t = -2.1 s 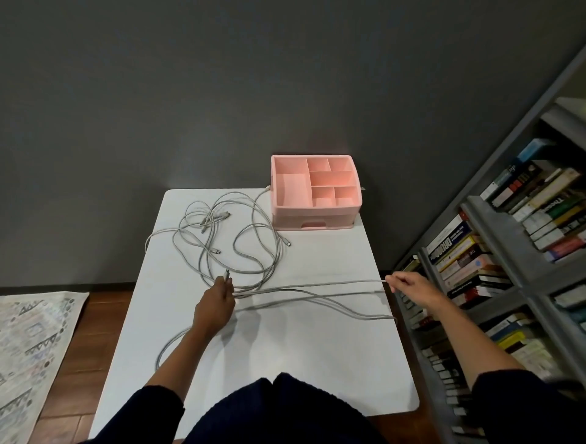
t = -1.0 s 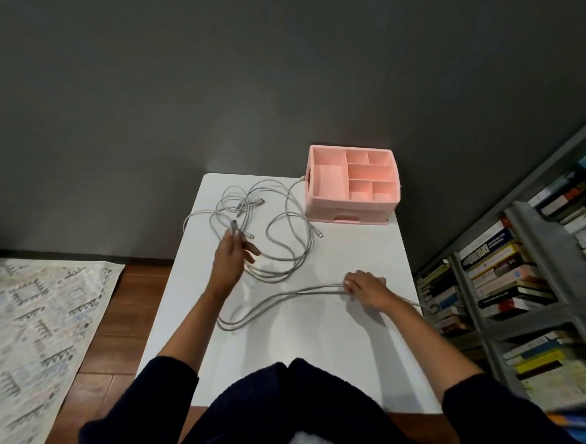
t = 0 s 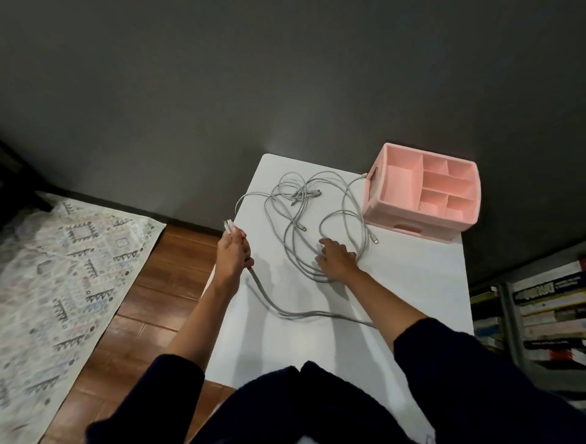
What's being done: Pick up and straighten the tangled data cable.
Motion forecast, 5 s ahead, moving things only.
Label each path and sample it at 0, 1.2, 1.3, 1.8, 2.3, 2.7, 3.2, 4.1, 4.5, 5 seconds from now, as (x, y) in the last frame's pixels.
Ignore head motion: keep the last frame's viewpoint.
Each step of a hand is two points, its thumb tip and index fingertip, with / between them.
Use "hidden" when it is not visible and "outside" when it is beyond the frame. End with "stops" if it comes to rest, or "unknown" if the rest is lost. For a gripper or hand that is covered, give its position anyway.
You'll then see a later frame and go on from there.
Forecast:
bundle of grey data cables: (309, 314) (323, 317) (324, 316) (319, 315) (327, 316) (333, 320) (338, 324) (341, 313) (320, 307) (325, 298)
grey data cable: (325, 278) (345, 277) (345, 277) (334, 285) (348, 292) (371, 297) (373, 297) (365, 307) (363, 316) (358, 305)
left hand: (234, 224)/(242, 238) (247, 234)/(257, 244) (246, 234)/(256, 245) (252, 237)/(263, 246) (267, 224)/(280, 237) (283, 223)/(298, 223) (287, 225)/(308, 228) (235, 218)/(246, 227) (226, 221)/(238, 230) (219, 223)/(231, 230)
right hand: (318, 256)/(319, 243) (321, 271)/(320, 236) (305, 283)/(310, 238) (302, 249)/(288, 245) (285, 225)/(286, 221) (290, 231)/(296, 227) (290, 237)/(293, 235) (308, 278)/(315, 295) (326, 291)/(331, 308) (351, 307)/(360, 326)

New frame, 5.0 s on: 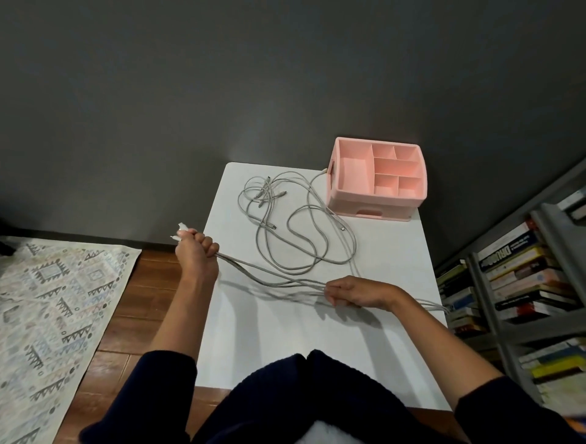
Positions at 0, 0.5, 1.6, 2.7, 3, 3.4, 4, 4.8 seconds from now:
bundle of grey data cables: (298, 285) (295, 285) (316, 319) (319, 301) (319, 300) (324, 302) (340, 308) (359, 315)
grey data cable: (330, 287) (336, 282) (322, 252) (341, 221) (339, 228) (354, 242) (374, 251) (390, 268)
left hand: (186, 228)/(198, 233) (175, 233)/(186, 235) (301, 231)/(302, 249) (207, 231)/(220, 240) (199, 229)/(215, 236) (200, 227)/(218, 234) (234, 221)/(247, 234) (324, 225)/(324, 243)
right hand: (322, 288)/(331, 305) (347, 283)/(355, 300) (319, 246)/(326, 264) (397, 200)/(388, 215) (427, 205)/(416, 228) (461, 233)/(453, 236) (475, 267)/(463, 274) (351, 250)/(342, 237)

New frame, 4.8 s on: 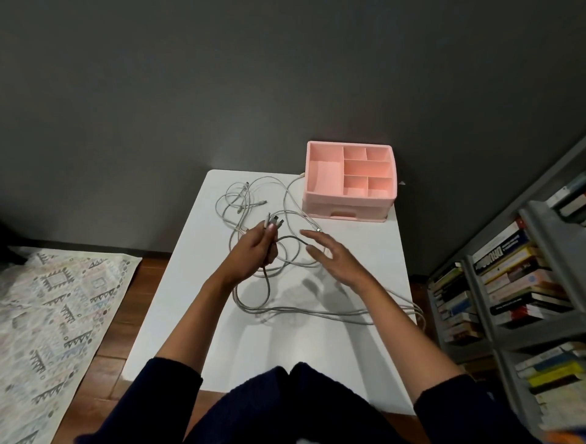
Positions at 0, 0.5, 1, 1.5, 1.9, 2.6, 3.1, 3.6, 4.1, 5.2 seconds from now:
bundle of grey data cables: (307, 312) (281, 286) (261, 278) (245, 274) (256, 272) (269, 275) (273, 288) (255, 291) (253, 290) (259, 299)
grey data cable: (339, 265) (309, 268) hidden hidden hidden hidden hidden hidden hidden hidden
grey data cable: hidden (303, 260) (303, 260) (303, 260) (303, 260) (303, 260) (303, 260) (293, 256) (289, 251) (322, 270)
left hand: (274, 224)/(274, 241) (190, 193)/(199, 210) (167, 186)/(177, 199) (145, 188)/(162, 206) (149, 188)/(155, 213) (139, 214)/(153, 233) (143, 220)/(157, 239) (155, 219)/(162, 241) (173, 215)/(173, 237) (185, 227)/(183, 242)
right hand: (306, 249)/(300, 236) (328, 260)/(323, 266) (279, 254)/(272, 245) (229, 259)/(245, 283) (268, 259)/(281, 287) (345, 280)/(366, 302) (352, 294)/(361, 304) (266, 252)/(267, 258) (261, 241)/(256, 238) (282, 254)/(274, 253)

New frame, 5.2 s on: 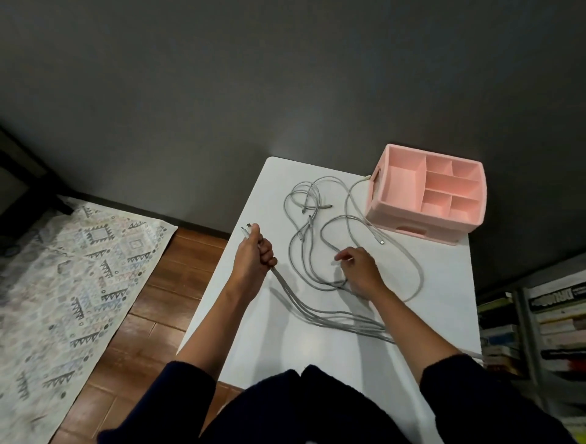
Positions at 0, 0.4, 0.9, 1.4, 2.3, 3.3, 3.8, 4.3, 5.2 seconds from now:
bundle of grey data cables: (330, 319) (322, 321) (334, 321) (349, 336) (354, 339) (335, 297) (337, 308) (335, 304) (349, 345)
grey data cable: (403, 300) (399, 301) (399, 300) (395, 315) (400, 326) (388, 315) (390, 321) (407, 336) (402, 334)
left hand: (257, 226)/(257, 243) (245, 233)/(257, 246) (267, 224)/(273, 239) (286, 227)/(300, 235) (290, 220)/(297, 238) (255, 215)/(261, 230) (246, 215)/(254, 226) (236, 222)/(246, 231) (315, 233)/(319, 257)
right hand: (344, 264)/(336, 263) (313, 275)/(309, 263) (311, 268)/(303, 254) (321, 289)/(309, 275) (325, 282)/(315, 285) (346, 291)/(351, 309) (372, 308)/(376, 328) (399, 322)/(409, 344) (381, 321)/(390, 339)

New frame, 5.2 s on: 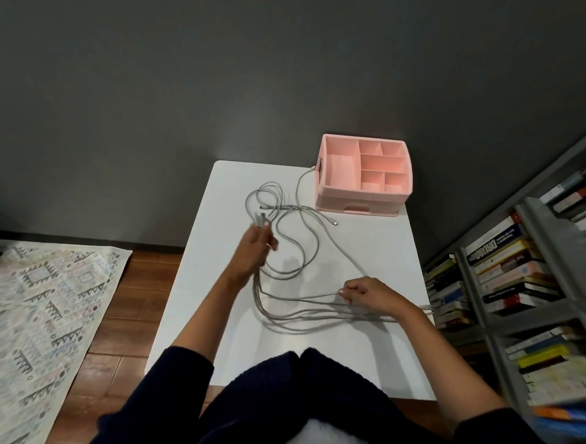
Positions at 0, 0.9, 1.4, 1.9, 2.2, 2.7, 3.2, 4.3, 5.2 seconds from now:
bundle of grey data cables: (311, 315) (315, 309) (313, 311) (312, 308) (313, 304) (322, 303) (344, 307) (314, 288) (288, 289)
grey data cable: (353, 291) (346, 257) (343, 242) (337, 233) (334, 242) (350, 245) (359, 257) (328, 282) hidden
left hand: (266, 219)/(273, 240) (239, 226)/(245, 247) (221, 238)/(230, 250) (208, 242)/(220, 258) (203, 235)/(211, 245) (216, 228)/(220, 235) (269, 225)/(271, 238) (207, 211)/(219, 223) (191, 225)/(199, 232)
right hand: (339, 290)/(349, 305) (343, 252)/(358, 270) (358, 228)/(368, 252) (379, 218)/(397, 236) (392, 225)/(418, 246) (440, 233)/(452, 257) (432, 280)/(435, 298) (364, 286)/(359, 291) (278, 274)/(292, 300)

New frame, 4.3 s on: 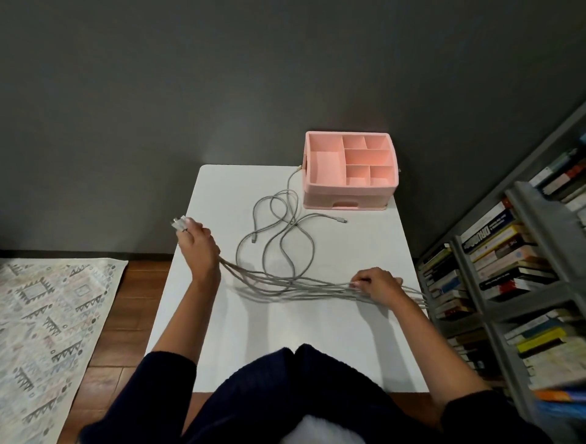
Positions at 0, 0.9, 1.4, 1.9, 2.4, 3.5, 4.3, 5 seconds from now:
bundle of grey data cables: (302, 287) (276, 291) (282, 297) (274, 300) (270, 294) (283, 292) (298, 299) (300, 287)
grey data cable: (288, 277) (288, 277) (288, 277) (288, 277) (285, 284) (264, 271) (276, 292) (291, 285)
left hand: (187, 217)/(200, 229) (173, 232)/(181, 239) (174, 241)/(181, 250) (171, 240)/(180, 258) (177, 238)/(185, 253) (200, 212)/(224, 220) (200, 215)/(213, 227) (172, 216)/(184, 231)
right hand: (355, 282)/(350, 287) (265, 276)/(281, 301) (299, 288)/(308, 296) (278, 242)/(274, 238) (265, 218)/(250, 217) (239, 228)/(240, 225) (251, 258)/(260, 275) (306, 254)/(319, 274)

